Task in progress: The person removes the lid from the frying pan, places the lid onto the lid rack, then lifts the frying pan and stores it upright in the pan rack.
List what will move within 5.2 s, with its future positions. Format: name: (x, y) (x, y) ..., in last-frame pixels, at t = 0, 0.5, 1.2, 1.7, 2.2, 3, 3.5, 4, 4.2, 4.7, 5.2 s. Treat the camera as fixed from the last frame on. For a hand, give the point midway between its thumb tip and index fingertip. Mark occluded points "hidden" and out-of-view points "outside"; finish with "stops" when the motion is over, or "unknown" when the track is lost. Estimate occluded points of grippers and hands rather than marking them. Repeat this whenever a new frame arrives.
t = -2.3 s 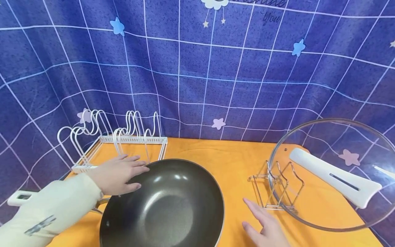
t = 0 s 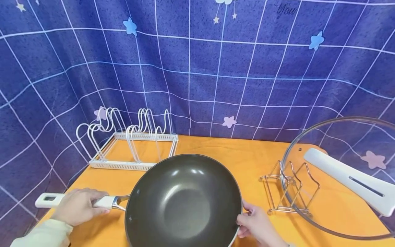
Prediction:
black frying pan with white handle: (184, 203) (188, 200) (194, 198) (200, 192) (201, 193) (201, 191) (205, 181) (206, 178) (206, 177) (209, 169) (213, 163)
left hand: (105, 203) (108, 206) (107, 204) (118, 202) (122, 198) (113, 203) (119, 202) (123, 193) (118, 197) (120, 198) (131, 195)
right hand: (233, 211) (236, 201) (240, 205) (245, 192) (239, 215) (239, 206) (244, 192) (241, 189) (237, 193) (241, 181) (244, 173)

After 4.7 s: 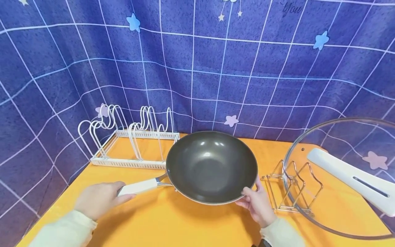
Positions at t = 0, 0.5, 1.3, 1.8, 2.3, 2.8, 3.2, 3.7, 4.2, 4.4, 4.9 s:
black frying pan with white handle: (212, 168) (216, 161) (215, 161) (214, 161) (213, 155) (215, 156) (217, 155) (216, 156) (213, 153) stops
left hand: (123, 196) (134, 192) (124, 199) (135, 214) (149, 221) (162, 224) (170, 210) (178, 205) (185, 208) (190, 206) (204, 203)
right hand: (243, 180) (246, 172) (235, 181) (240, 177) (244, 162) (248, 163) (242, 169) (236, 174) (237, 167) (238, 162) (239, 165)

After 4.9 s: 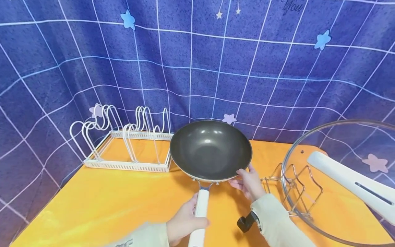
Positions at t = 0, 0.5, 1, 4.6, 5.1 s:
black frying pan with white handle: (210, 152) (210, 153) (211, 154) (216, 139) (213, 128)
left hand: (201, 207) (199, 203) (200, 198) unknown
right hand: (237, 167) (225, 199) (204, 220) (197, 227) (198, 220)

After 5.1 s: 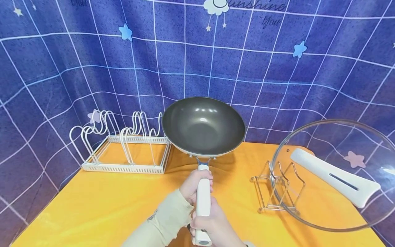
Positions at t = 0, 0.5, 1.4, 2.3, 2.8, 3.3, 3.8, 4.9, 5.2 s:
black frying pan with white handle: (204, 128) (201, 124) (202, 114) (196, 109) (197, 108) (193, 104) (196, 110) (192, 99) (191, 97)
right hand: (191, 212) (187, 205) (185, 197) (191, 199) (192, 199) (189, 200) (194, 207) stops

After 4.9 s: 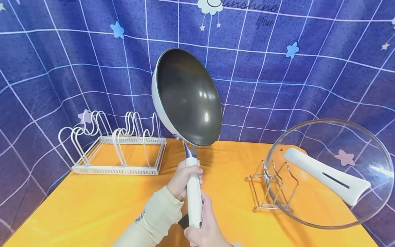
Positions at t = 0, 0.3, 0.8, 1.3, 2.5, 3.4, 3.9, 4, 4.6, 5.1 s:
black frying pan with white handle: (187, 99) (186, 97) (183, 101) (184, 93) (187, 92) (186, 95) (183, 93) (183, 94) (173, 94) (166, 96)
left hand: (198, 168) (196, 169) (194, 167) (193, 166) (193, 169) (191, 168) (188, 166) (187, 166) (178, 167) (173, 171)
right hand: (187, 209) (187, 207) (186, 205) (184, 201) (182, 210) (181, 210) (178, 207) (177, 207) (168, 209) (164, 212)

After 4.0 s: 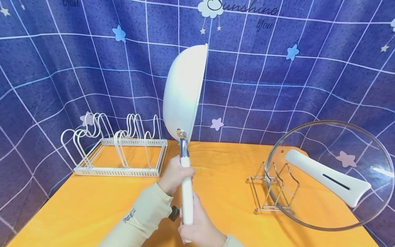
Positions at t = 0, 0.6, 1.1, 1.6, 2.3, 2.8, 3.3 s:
black frying pan with white handle: (184, 96) (175, 96) (167, 98) (161, 98) (150, 95) (141, 91) (133, 90)
left hand: (188, 168) (179, 169) (174, 173) (171, 174) (161, 176) (154, 173) (149, 173)
right hand: (178, 208) (170, 210) (165, 213) (161, 216) (152, 218) (146, 217) (139, 220)

